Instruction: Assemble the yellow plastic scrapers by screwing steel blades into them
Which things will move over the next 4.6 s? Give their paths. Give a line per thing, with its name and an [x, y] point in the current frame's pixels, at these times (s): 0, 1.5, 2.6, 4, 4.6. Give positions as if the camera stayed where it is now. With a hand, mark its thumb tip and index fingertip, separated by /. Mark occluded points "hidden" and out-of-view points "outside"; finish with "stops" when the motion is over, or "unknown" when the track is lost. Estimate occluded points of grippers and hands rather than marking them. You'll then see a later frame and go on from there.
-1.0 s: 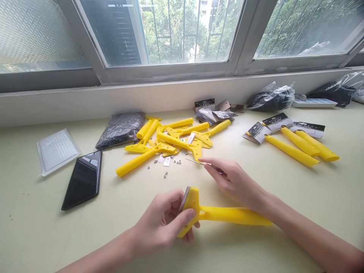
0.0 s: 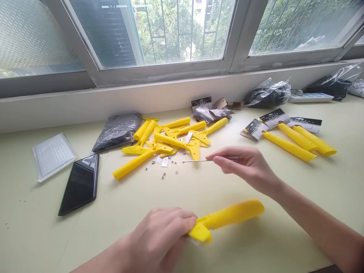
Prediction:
yellow plastic scraper: [219, 218] hidden [220, 225] [212, 213] [205, 201]
small screwdriver: [213, 159] [186, 219] [266, 250] [197, 166] [182, 166]
small steel screw: [184, 162] [157, 230] [217, 266] hidden hidden
right hand: [215, 160]/[208, 161] [186, 227]/[179, 235] [279, 249]/[274, 263] [195, 166]/[192, 173] [179, 164]/[177, 172]

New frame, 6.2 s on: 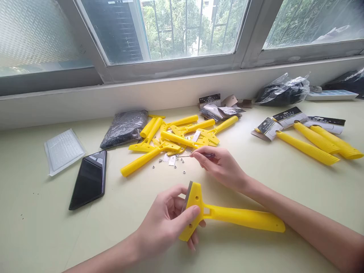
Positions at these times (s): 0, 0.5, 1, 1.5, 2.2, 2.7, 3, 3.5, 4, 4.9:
yellow plastic scraper: [225, 215] [221, 209] [217, 202] [218, 202] [223, 217] [223, 215] [218, 215] [217, 218] [222, 212] [218, 213]
small screwdriver: [197, 155] [216, 149] [220, 168] [225, 164] [213, 192] [219, 180] [216, 197] [210, 188] [222, 160] [234, 209]
small steel screw: hidden [189, 153] [187, 180] hidden hidden hidden hidden hidden [195, 195] [195, 195]
left hand: [201, 205]/[199, 203] [201, 199]/[197, 199] [197, 195]/[194, 196] [198, 195]/[196, 196] [201, 203]/[200, 204] [200, 202]/[200, 202] [201, 203]/[202, 203] [203, 206]/[202, 207] [201, 200]/[200, 200] [203, 201]/[202, 202]
right hand: [193, 155]/[191, 160] [220, 145]/[215, 151] [226, 159]/[222, 170] [230, 157]/[225, 166] [203, 195]/[198, 194] [211, 182]/[203, 188] [202, 199]/[197, 206] [195, 198]/[197, 187] [214, 166]/[208, 168] [234, 228]/[222, 214]

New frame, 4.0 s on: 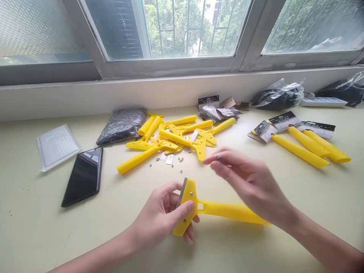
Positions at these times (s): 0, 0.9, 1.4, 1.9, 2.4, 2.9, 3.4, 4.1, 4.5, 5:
yellow plastic scraper: [217, 210] [214, 211] [207, 208] [188, 193] [200, 186] [184, 194] [191, 192] [199, 191] [201, 188] [183, 197]
small screwdriver: [219, 159] [230, 206] [223, 211] [168, 160] [186, 160] [179, 175] [180, 169] [185, 164] [191, 169] [180, 172]
small steel screw: [191, 193] [191, 194] [191, 193] [187, 186] [182, 178] hidden hidden hidden hidden hidden
left hand: [197, 199]/[196, 198] [199, 200]/[198, 200] [200, 201]/[198, 200] [189, 186]/[186, 182] [188, 183]/[183, 181] [189, 185]/[186, 184] [190, 186]/[187, 183] [189, 186]/[187, 183] [188, 185]/[186, 182] [190, 186]/[188, 180]
right hand: [211, 165]/[205, 167] [229, 224]/[218, 212] [222, 212]/[208, 212] [161, 152]/[157, 171] [169, 165]/[194, 164] [179, 174]/[169, 187] [176, 176]/[170, 185] [188, 172]/[168, 180] [198, 168]/[177, 177] [174, 178]/[156, 177]

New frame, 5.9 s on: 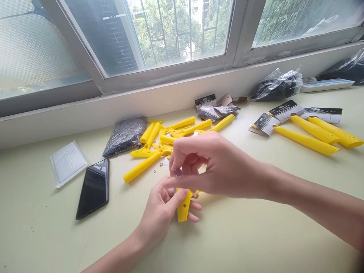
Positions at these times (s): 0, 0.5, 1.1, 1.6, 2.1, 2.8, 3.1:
yellow plastic scraper: [189, 196] [186, 203] [187, 201] [188, 197] [199, 186] [187, 200] [194, 191]
right hand: [168, 190]/[177, 181] [166, 199]/[178, 190] [164, 192]/[161, 182] [166, 175]/[161, 173] [186, 165]/[166, 180] [177, 184]/[166, 193] [176, 173]/[181, 185]

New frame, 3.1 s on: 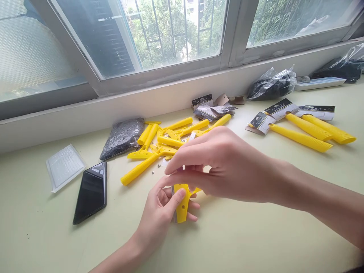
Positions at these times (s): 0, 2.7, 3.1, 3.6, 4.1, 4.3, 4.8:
yellow plastic scraper: [192, 192] [183, 172] [179, 167] [175, 163] [174, 160] [174, 160] [168, 156]
small screwdriver: hidden [206, 196] [196, 178] [188, 172] [188, 175] stops
small steel screw: hidden [174, 177] [166, 172] hidden hidden hidden hidden
left hand: [189, 186]/[185, 181] [179, 183]/[168, 196] [175, 177]/[167, 184] [171, 173]/[163, 182] [169, 172]/[160, 181] [169, 173]/[159, 180] [165, 174]/[152, 185]
right hand: [172, 175]/[177, 186] [210, 206]/[214, 216] [202, 187]/[201, 188] [186, 172]/[206, 187] [194, 181]/[199, 188] [192, 183]/[204, 189] [193, 178]/[210, 197]

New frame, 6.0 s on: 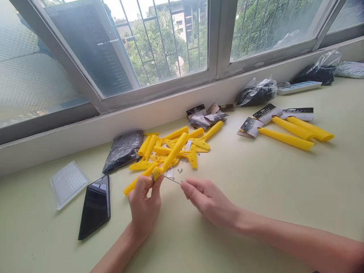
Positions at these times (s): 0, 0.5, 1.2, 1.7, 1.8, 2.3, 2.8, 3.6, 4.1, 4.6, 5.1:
yellow plastic scraper: [168, 161] [167, 159] [174, 162] [177, 163] [178, 163] [180, 162] [177, 164] [144, 164] [130, 172] [130, 172] [136, 170]
small screwdriver: [182, 184] [181, 181] [182, 182] [181, 184] [182, 185] [184, 185] [183, 186] [193, 176] [199, 176] stops
left hand: [162, 179]/[152, 191] [160, 177]/[151, 189] [166, 181]/[162, 188] [168, 184]/[165, 190] [168, 185]/[166, 191] [169, 186]/[168, 192] [164, 180]/[153, 191] [154, 187]/[154, 180] [165, 189]/[158, 198] [165, 191]/[163, 194] [165, 188]/[161, 192]
right hand: [182, 185]/[195, 197] [180, 179]/[185, 193] [184, 188]/[190, 196] [181, 192]/[180, 194] [184, 192]/[185, 201] [183, 192]/[183, 200] [178, 189]/[171, 191] [191, 172]/[196, 176] [198, 176]/[200, 179] stops

